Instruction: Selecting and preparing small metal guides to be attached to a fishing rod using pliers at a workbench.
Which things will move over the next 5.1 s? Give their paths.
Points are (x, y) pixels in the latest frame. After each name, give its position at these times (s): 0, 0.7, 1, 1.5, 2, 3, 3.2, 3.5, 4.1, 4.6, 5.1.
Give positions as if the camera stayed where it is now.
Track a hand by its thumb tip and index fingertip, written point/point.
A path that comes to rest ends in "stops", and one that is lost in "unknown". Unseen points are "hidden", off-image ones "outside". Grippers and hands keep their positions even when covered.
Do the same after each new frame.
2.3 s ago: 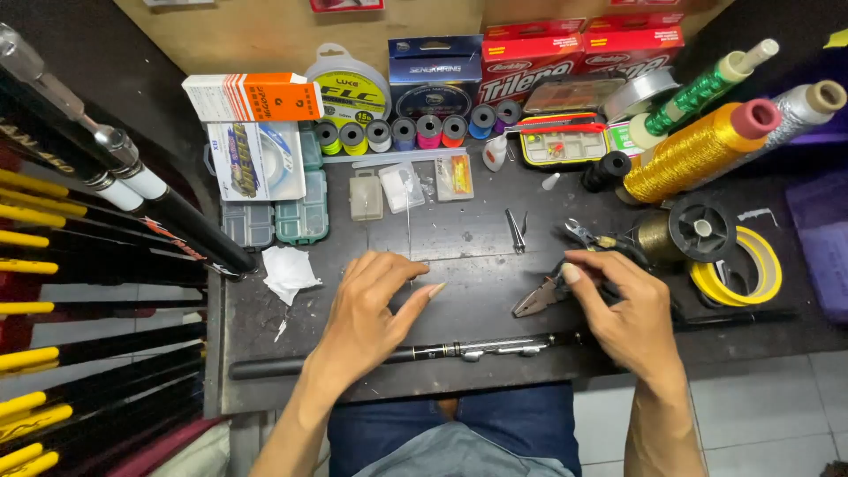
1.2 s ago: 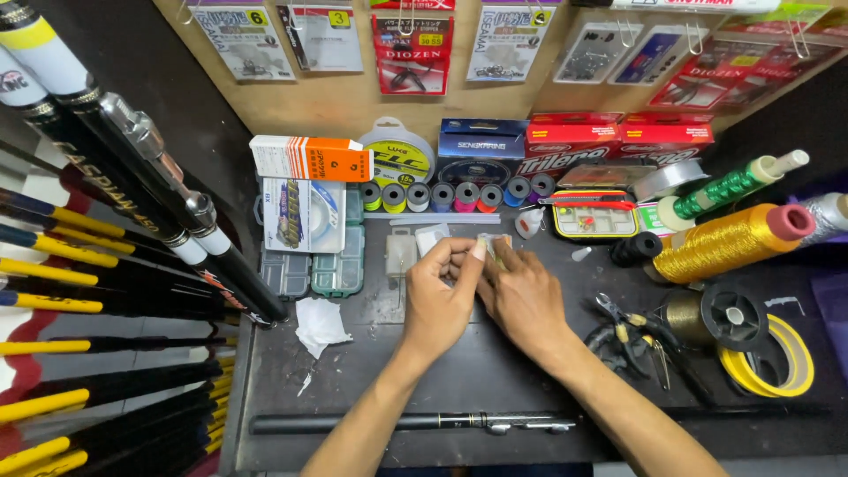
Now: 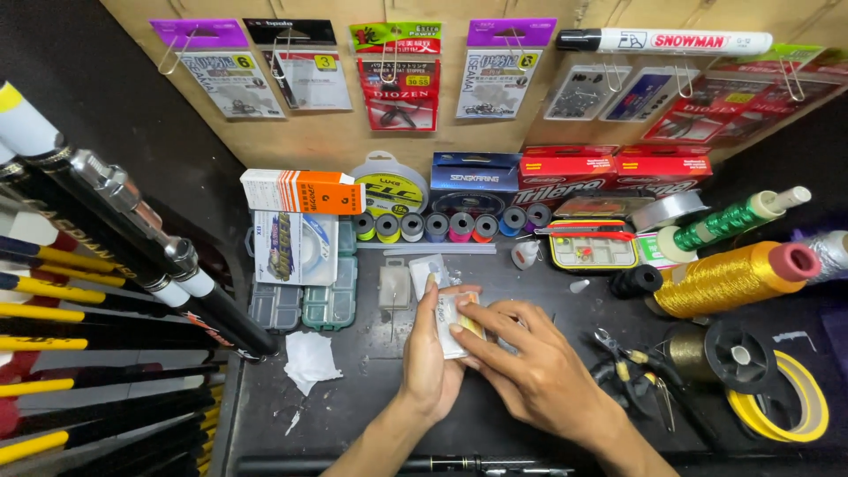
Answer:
clear hinged box of metal pins: (458, 322) (459, 323) (463, 328) (486, 334) (476, 337) (501, 315) (497, 315) (495, 315) (486, 304) (479, 279) (475, 273)
left hand: (430, 284)/(475, 292) (429, 289)/(475, 298) (424, 288)/(481, 298) (453, 298)/(510, 317) (454, 295)/(499, 328) (486, 319)/(497, 328) (510, 343)/(505, 338) (506, 345)/(507, 343) (505, 344)/(504, 341) (499, 339)/(490, 323) (502, 343)/(480, 316)
right hand: (477, 357)/(458, 332) (471, 357)/(453, 333) (477, 351)/(464, 330) (512, 310)/(515, 301) (492, 313)/(486, 302) (518, 295)/(515, 283) (518, 297)/(514, 291) (517, 296)/(512, 292) (512, 285)/(508, 283) (506, 262)/(505, 261) (496, 253)/(502, 256)

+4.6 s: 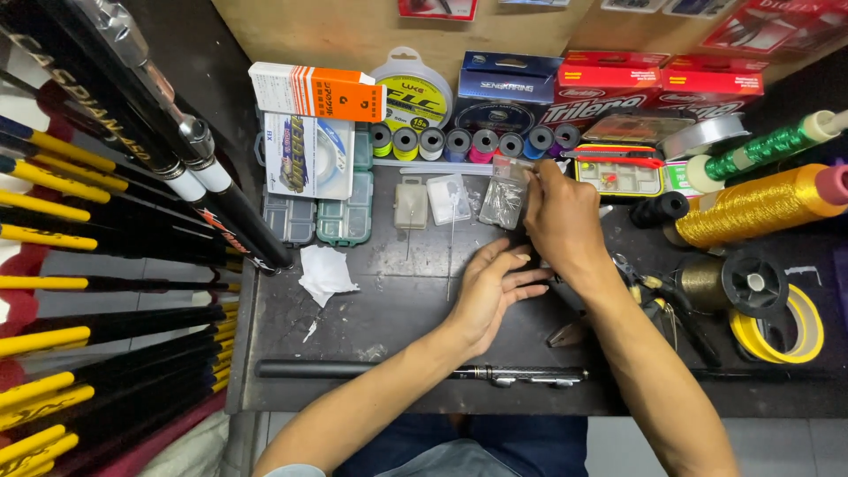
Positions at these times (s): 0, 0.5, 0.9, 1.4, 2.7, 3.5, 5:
long thin pale rod: (450, 260) (450, 260) (450, 260) (450, 260) (450, 260) hidden (413, 149)
left hand: (525, 254)/(510, 243) (527, 258)/(500, 236) (524, 258)/(495, 227) (509, 236)/(505, 236) (442, 281)/(452, 279) (446, 272)/(450, 277) (423, 176)/(425, 170)
right hand: (535, 178)/(533, 178) (523, 170)/(528, 174) (511, 168)/(515, 177) (516, 204)/(515, 200) (495, 203)/(504, 204) (507, 195)/(511, 200) (512, 200)/(512, 200)

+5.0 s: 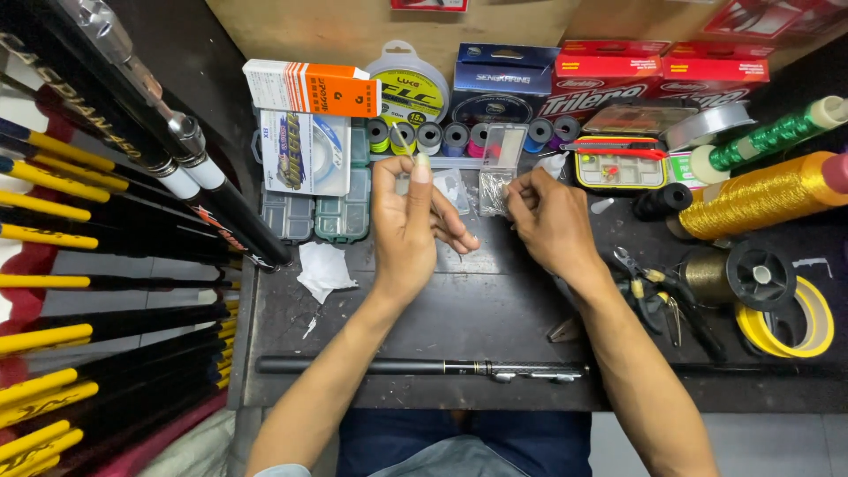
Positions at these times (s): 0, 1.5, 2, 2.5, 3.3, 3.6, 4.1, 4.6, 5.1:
left hand: (416, 170)/(419, 165) (490, 212)/(502, 186) (502, 225)/(514, 204) (509, 231)/(521, 208) (494, 228)/(506, 208) (495, 229)/(508, 212) (506, 241)/(523, 219) (505, 236)/(524, 215) (498, 237)/(516, 214)
right hand: (509, 194)/(510, 195) (533, 194)/(526, 178) (529, 208)/(527, 200) (525, 216)/(534, 209) (551, 214)/(546, 203) (549, 213)/(544, 201) (525, 230)/(518, 210) (518, 224)/(511, 213) (522, 220)/(514, 218)

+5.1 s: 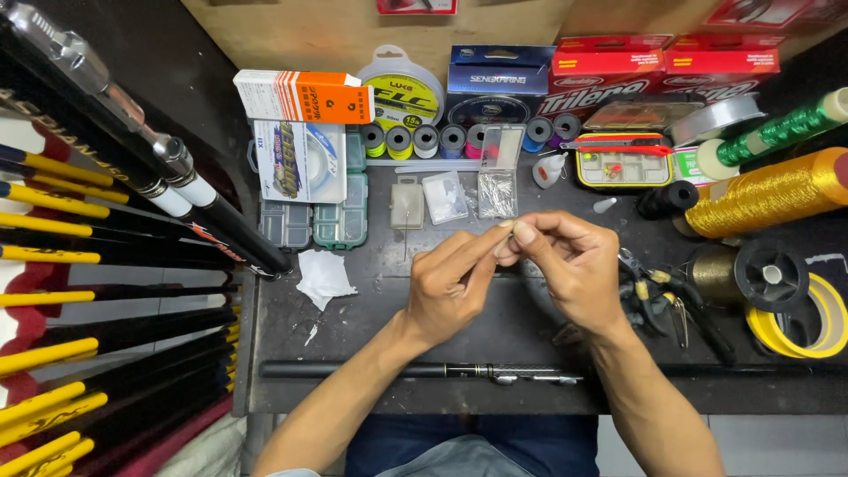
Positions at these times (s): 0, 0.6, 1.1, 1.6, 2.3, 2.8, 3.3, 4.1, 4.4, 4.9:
pliers with black wrapped handles: (581, 330) (581, 330) (581, 330) (590, 331) (647, 311) (649, 256) (556, 232) (569, 279) (567, 282) (591, 283)
left hand: (491, 247)/(508, 224) (493, 247)/(505, 227) (491, 240)/(492, 217) (488, 242)/(490, 217) (490, 241)/(492, 216) (486, 239)/(485, 218) (475, 245)/(471, 223) (491, 265)/(491, 247) (492, 268)/(496, 248) (493, 268)/(508, 255)
right hand: (515, 229)/(507, 226) (510, 228)/(504, 232) (586, 278)/(575, 267) (616, 336)/(589, 305) (626, 316)/(625, 274) (674, 250)/(624, 218) (537, 253)/(532, 206) (548, 295)/(580, 297) (547, 297)/(569, 291) (586, 286)/(649, 311)

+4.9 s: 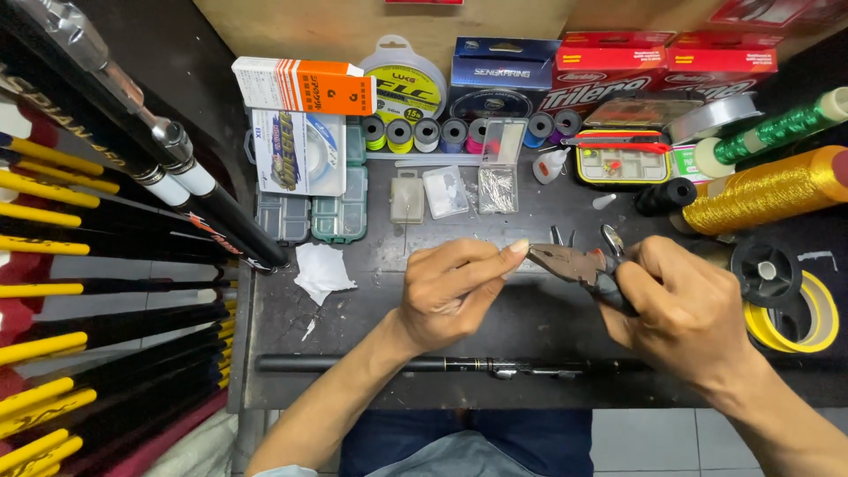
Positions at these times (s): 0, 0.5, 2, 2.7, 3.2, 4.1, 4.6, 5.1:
pliers with black wrapped handles: (599, 276) (583, 273) (573, 295) (618, 305) (716, 341) (688, 387) (680, 400) (666, 393)
left hand: (500, 260)/(517, 247) (496, 249)/(502, 243) (503, 257)/(510, 257) (529, 271)/(543, 270) (523, 289)/(520, 269) (467, 260)/(456, 246) (415, 240)/(388, 250) (446, 244)/(431, 260)
right hand: (591, 279)/(654, 304) (575, 277)/(639, 302) (548, 311)/(580, 323) (628, 310)/(616, 331) (740, 331)/(689, 340) (715, 371)/(657, 386) (706, 385)/(648, 399) (689, 375)/(635, 389)

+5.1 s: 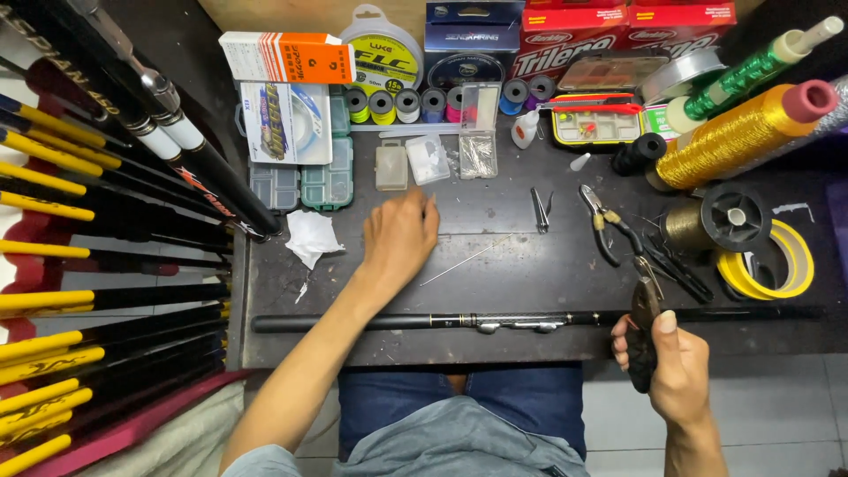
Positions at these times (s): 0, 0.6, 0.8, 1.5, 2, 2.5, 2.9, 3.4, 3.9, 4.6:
pliers with black wrapped handles: (643, 331) (636, 328) (635, 331) (622, 329) (568, 320) (523, 330) (534, 324) (521, 303) (530, 277) (525, 327)
small translucent beige case: (391, 167) (391, 167) (391, 167) (395, 175) (416, 263) (444, 297) (425, 268) (406, 241) (392, 220) (365, 241)
left hand: (430, 202)/(416, 218) (441, 187)/(422, 215) (401, 161)/(385, 160) (403, 185)/(386, 161) (412, 263)/(425, 242) (457, 258)/(488, 278) (481, 256)/(495, 269) (413, 231)/(405, 223) (403, 213)/(393, 199) (479, 299)/(481, 286)
right hand: (664, 313)/(617, 334) (656, 309)/(612, 329) (654, 313)/(611, 333) (639, 313)/(599, 333) (568, 314)/(556, 345) (510, 337)/(519, 335) (515, 331)/(540, 334) (504, 309)/(520, 305) (506, 287)/(574, 300) (502, 339)/(557, 362)

